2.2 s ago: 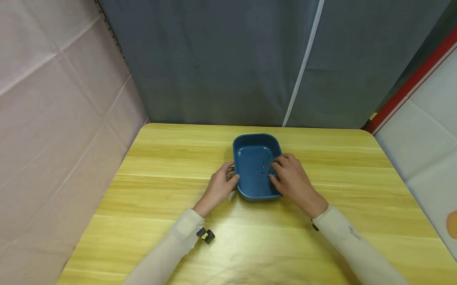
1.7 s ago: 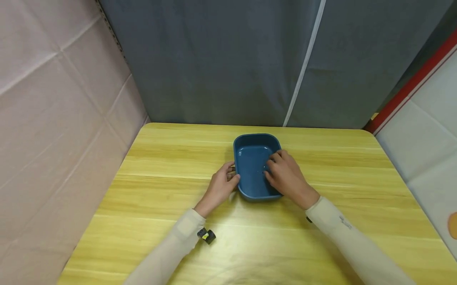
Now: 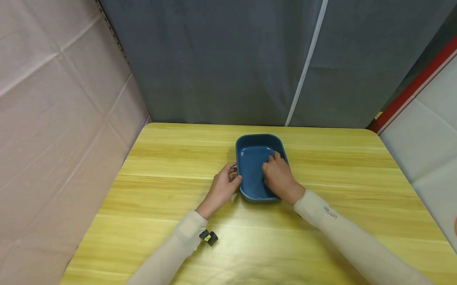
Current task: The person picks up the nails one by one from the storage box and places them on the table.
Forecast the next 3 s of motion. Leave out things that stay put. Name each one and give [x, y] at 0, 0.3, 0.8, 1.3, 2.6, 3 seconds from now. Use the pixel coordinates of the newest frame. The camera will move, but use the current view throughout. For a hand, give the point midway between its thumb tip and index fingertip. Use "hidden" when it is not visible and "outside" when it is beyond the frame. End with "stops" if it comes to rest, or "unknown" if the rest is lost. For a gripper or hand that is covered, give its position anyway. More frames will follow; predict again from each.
thin metal nail: hidden [261, 170] [262, 170] [264, 167] [276, 163] [283, 162]
right hand: [269, 171] [269, 172] [270, 173] [273, 171] [284, 168] [291, 169]

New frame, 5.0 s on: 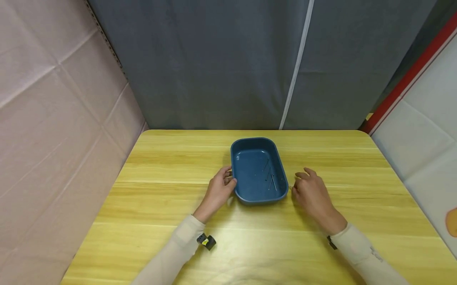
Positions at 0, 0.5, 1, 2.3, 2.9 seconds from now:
right hand: [298, 189] [301, 195] [295, 191] [271, 177] [269, 177]

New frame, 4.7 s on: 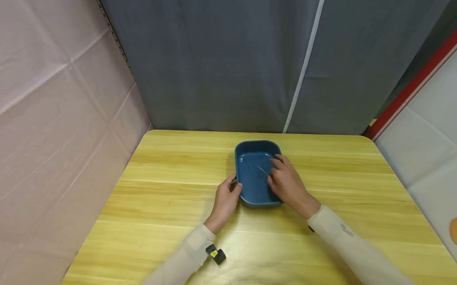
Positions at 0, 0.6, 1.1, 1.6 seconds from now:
thin metal nail: [264, 170] [265, 169] [272, 170] [282, 171]
right hand: [271, 177] [273, 177] [277, 177] [290, 180]

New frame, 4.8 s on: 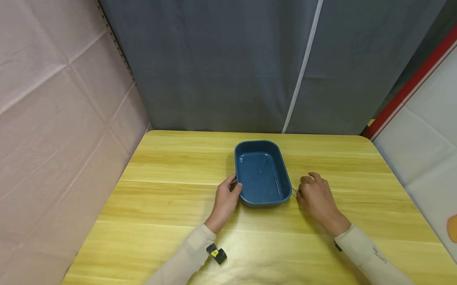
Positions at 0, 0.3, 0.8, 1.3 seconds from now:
right hand: [302, 194] [299, 188] [292, 180] [283, 183]

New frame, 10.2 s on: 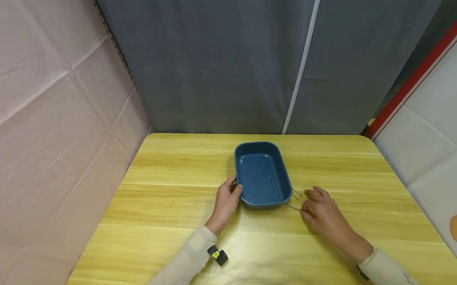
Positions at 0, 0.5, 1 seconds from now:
right hand: [304, 216] [301, 208] [296, 196]

